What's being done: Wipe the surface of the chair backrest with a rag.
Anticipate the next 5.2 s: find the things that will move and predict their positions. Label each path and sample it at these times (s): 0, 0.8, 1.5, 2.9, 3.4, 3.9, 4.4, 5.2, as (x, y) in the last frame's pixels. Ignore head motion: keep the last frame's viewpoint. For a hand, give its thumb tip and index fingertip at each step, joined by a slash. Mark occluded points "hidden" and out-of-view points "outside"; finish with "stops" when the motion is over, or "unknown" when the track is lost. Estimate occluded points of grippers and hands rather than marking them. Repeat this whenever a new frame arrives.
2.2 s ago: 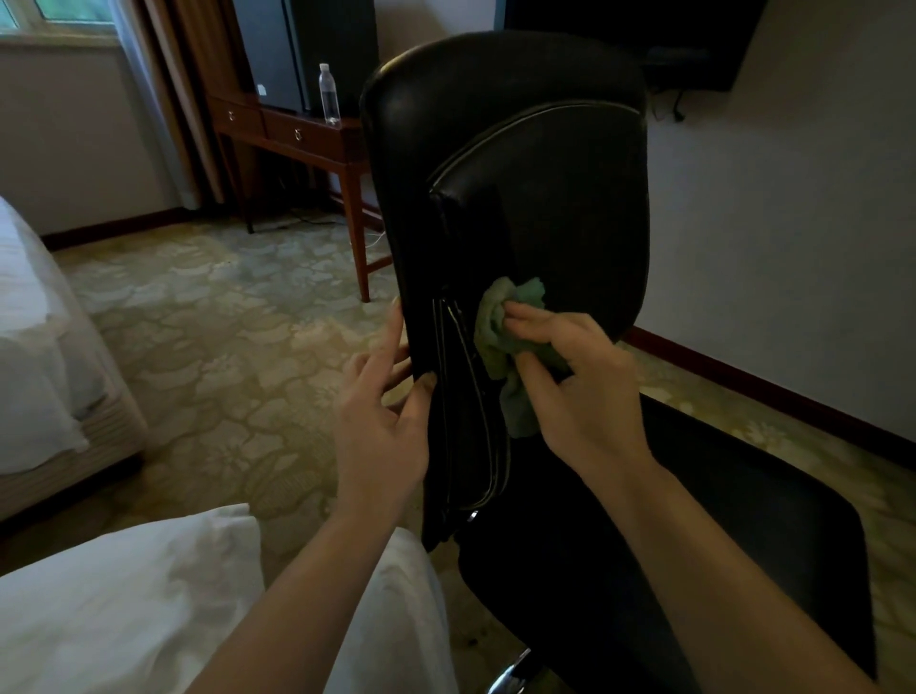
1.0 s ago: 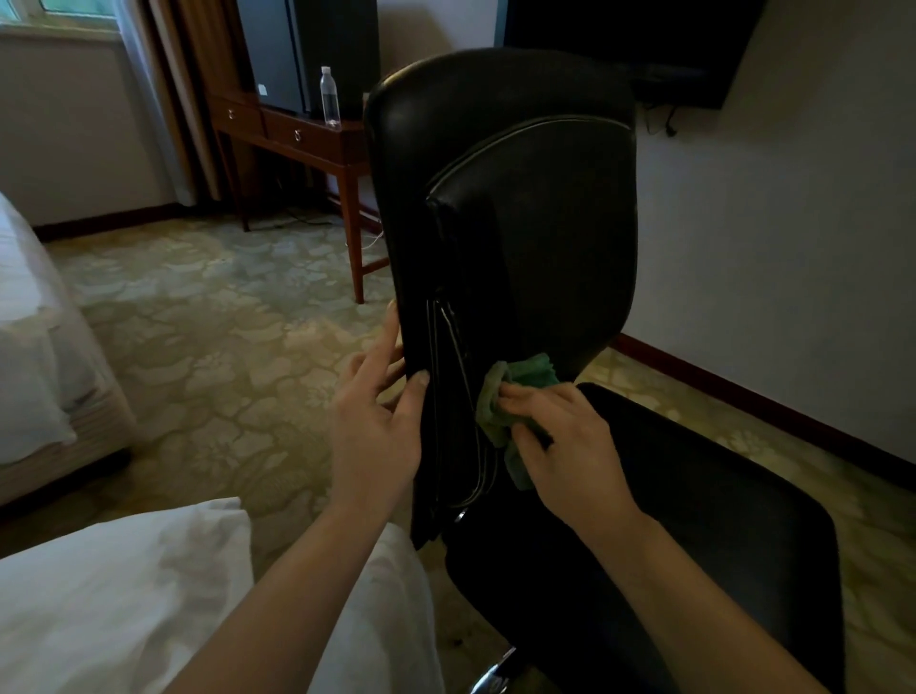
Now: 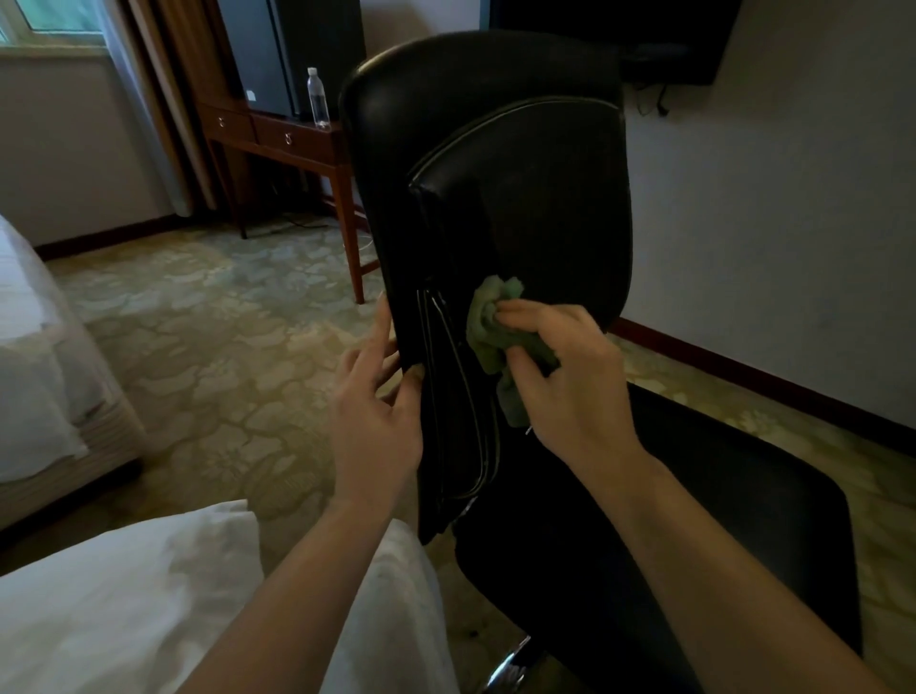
green rag: (498, 332) (484, 337) (493, 322) (502, 369) (508, 410) (498, 386) (514, 363) (494, 369)
left hand: (411, 366)/(379, 297) (412, 364)/(377, 295) (411, 366)/(379, 297) (417, 362)/(380, 297) (416, 361)/(377, 297) (416, 387)/(386, 315) (416, 400)/(391, 334) (415, 404)/(392, 345)
right hand: (514, 349)/(495, 314) (502, 358)/(486, 330) (512, 344)/(497, 313) (510, 379)/(502, 347) (513, 419)/(500, 396) (503, 398)/(492, 374) (521, 369)/(513, 338) (506, 376)/(495, 343)

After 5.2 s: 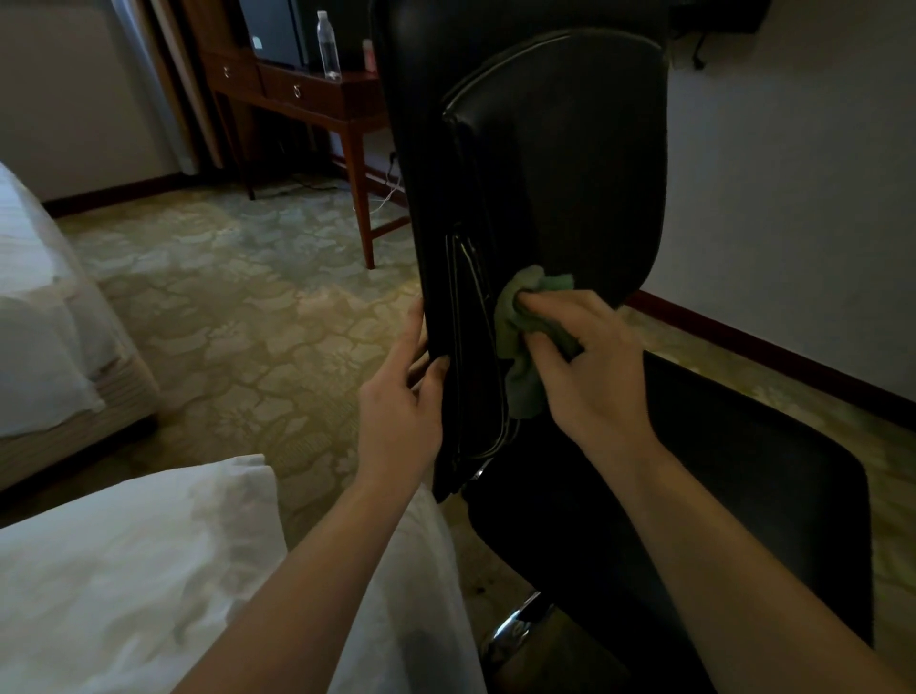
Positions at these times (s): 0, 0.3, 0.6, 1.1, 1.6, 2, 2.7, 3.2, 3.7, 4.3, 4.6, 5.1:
green rag: (524, 325) (540, 380) (536, 349) (547, 388) (523, 375) (557, 358) (549, 396) (537, 392) (526, 370) (545, 370) (532, 409) (532, 378)
right hand: (536, 332)/(526, 297) (543, 384)/(531, 354) (544, 354)/(536, 321) (553, 392)/(540, 364) (526, 383)/(521, 353) (568, 364)/(560, 333) (554, 399)/(545, 370) (541, 399)/(528, 375) (534, 372)/(525, 347) (557, 378)/(544, 350) (537, 418)/(527, 395) (544, 383)/(533, 357)

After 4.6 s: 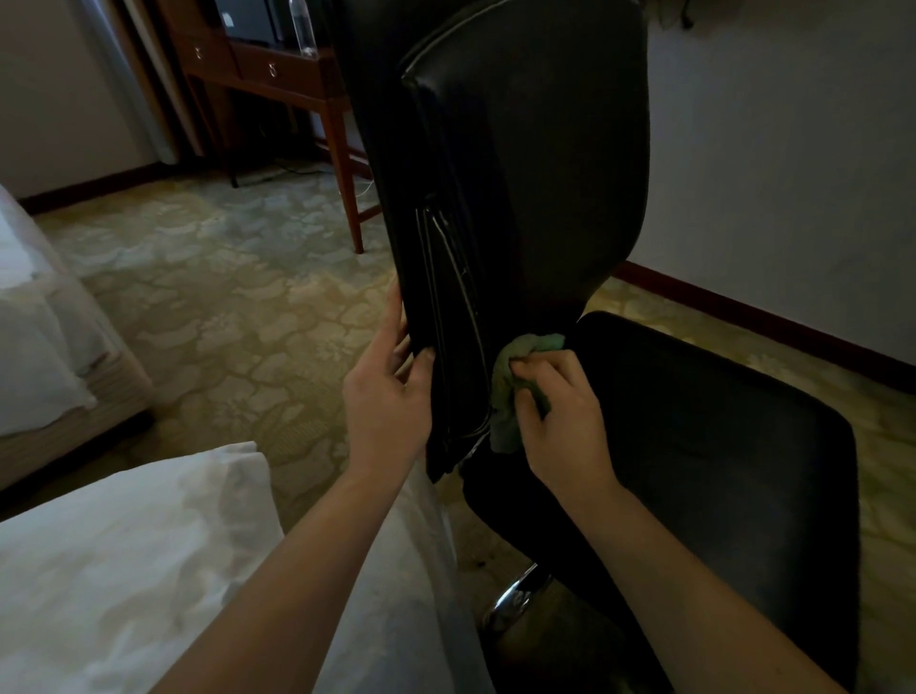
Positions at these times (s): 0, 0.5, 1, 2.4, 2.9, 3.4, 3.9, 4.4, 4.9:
green rag: (517, 382) (514, 350) (538, 398) (518, 470) (497, 430) (505, 450) (531, 457) (484, 274) (465, 250)
left hand: (424, 347)/(391, 278) (426, 349)/(393, 278) (427, 350)/(393, 282) (428, 383)/(410, 329) (428, 382)/(403, 330) (434, 401)/(411, 346) (440, 399)/(434, 352) (412, 273)/(409, 225) (409, 278)/(398, 228)
right hand: (522, 390)/(511, 368) (527, 354)/(515, 329) (542, 399)/(535, 372) (527, 463)/(518, 441) (509, 428)/(507, 415) (519, 451)/(514, 440) (541, 463)/(538, 434) (508, 305)/(489, 258) (473, 294)/(456, 241)

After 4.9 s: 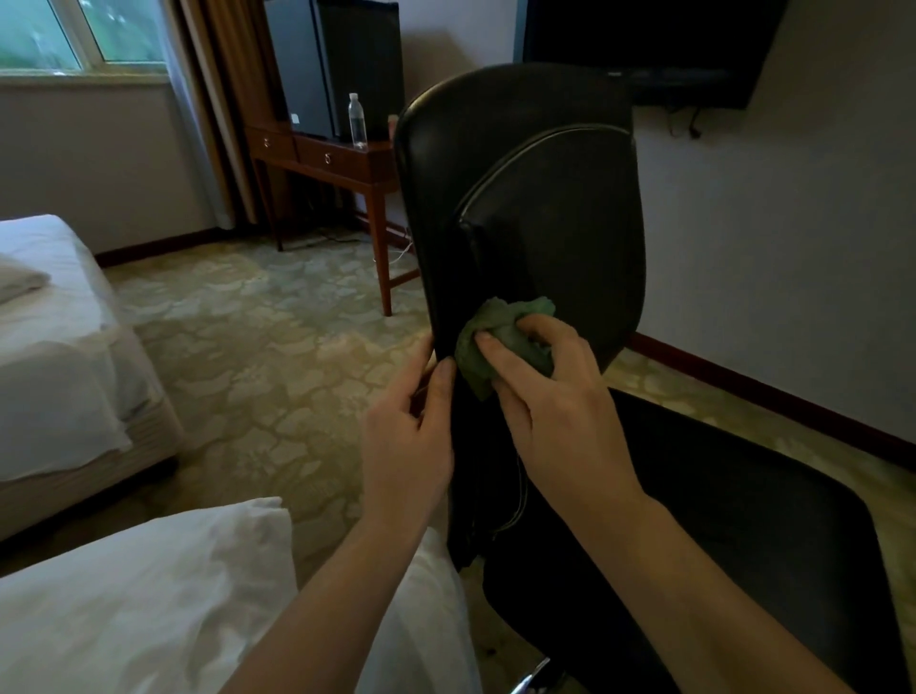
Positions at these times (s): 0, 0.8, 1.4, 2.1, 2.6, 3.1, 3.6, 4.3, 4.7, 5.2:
green rag: (497, 342) (501, 361) (499, 358) (500, 358) (519, 389) (518, 417) (501, 366) (511, 370) (526, 436) (510, 385)
left hand: (447, 363)/(442, 322) (445, 363)/(434, 322) (443, 368)/(435, 322) (453, 394)/(432, 331) (458, 408)/(431, 339) (459, 411)/(431, 347) (459, 407)/(433, 345) (457, 403)/(429, 341) stops
right hand: (503, 380)/(489, 334) (509, 395)/(500, 356) (507, 383)/(501, 344) (509, 385)/(499, 342) (530, 411)/(522, 368) (521, 442)/(513, 403) (504, 391)/(504, 346) (518, 394)/(516, 351) (527, 457)/(520, 423) (511, 406)/(506, 366)

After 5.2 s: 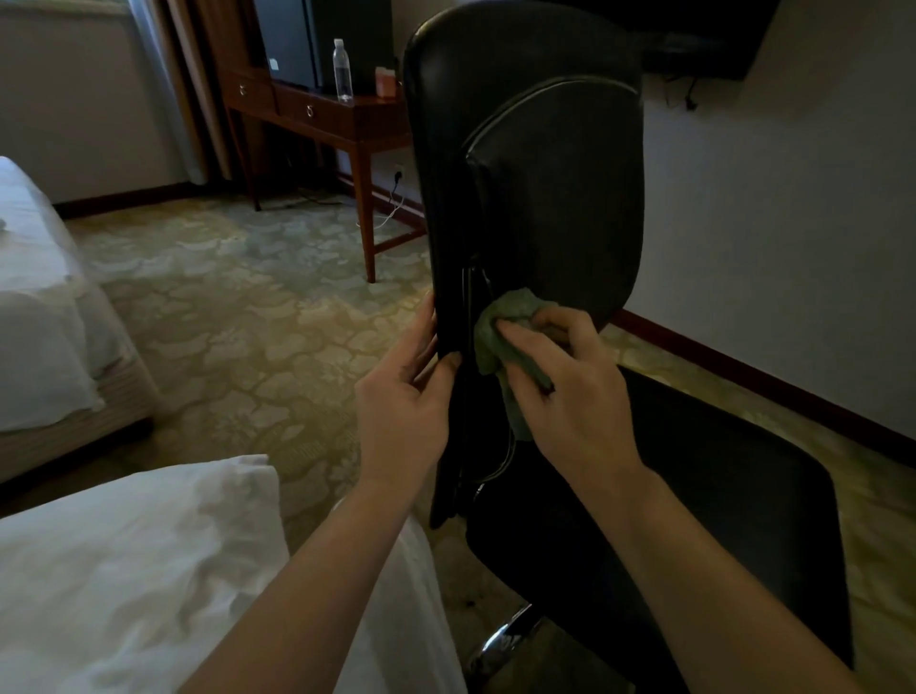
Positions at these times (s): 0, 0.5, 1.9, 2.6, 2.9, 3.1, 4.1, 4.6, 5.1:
green rag: (510, 339) (535, 388) (520, 424) (515, 409) (520, 399) (510, 387) (520, 433) (518, 399) (545, 457)
left hand: (451, 356)/(427, 293) (453, 367)/(428, 295) (452, 382)/(431, 317) stops
right hand: (510, 359)/(506, 320) (538, 402)/(536, 367) (522, 420)/(523, 395) (512, 422)/(513, 395) (520, 401)/(522, 371) (508, 392)/(511, 363) (514, 444)/(514, 416) (516, 401)/(528, 376) (538, 463)/(552, 444)

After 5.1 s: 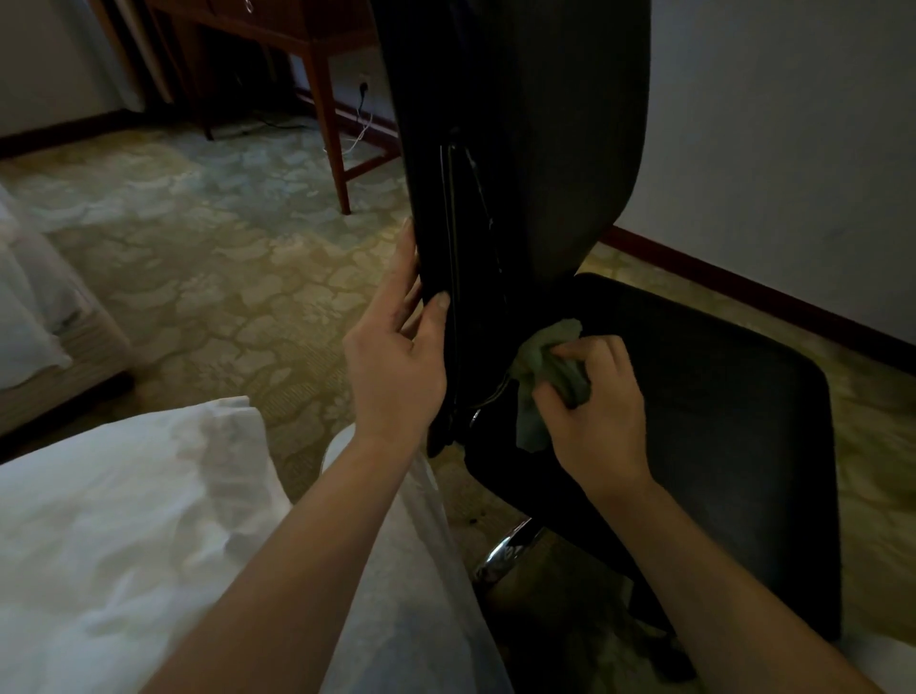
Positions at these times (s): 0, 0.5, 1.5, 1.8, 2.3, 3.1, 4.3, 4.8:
green rag: (545, 372) (515, 339) (517, 377) (528, 391) (509, 385) (513, 383) (503, 388) (483, 442)
left hand: (437, 297)/(402, 224) (443, 348)/(423, 284) (438, 349)/(417, 292) stops
right hand: (538, 379)/(553, 358) (509, 348)/(523, 324) (513, 381)/(532, 362) (524, 398)/(538, 381) (511, 390)/(523, 376) (514, 392)/(514, 371) (499, 399)/(502, 387) (484, 438)/(488, 423)

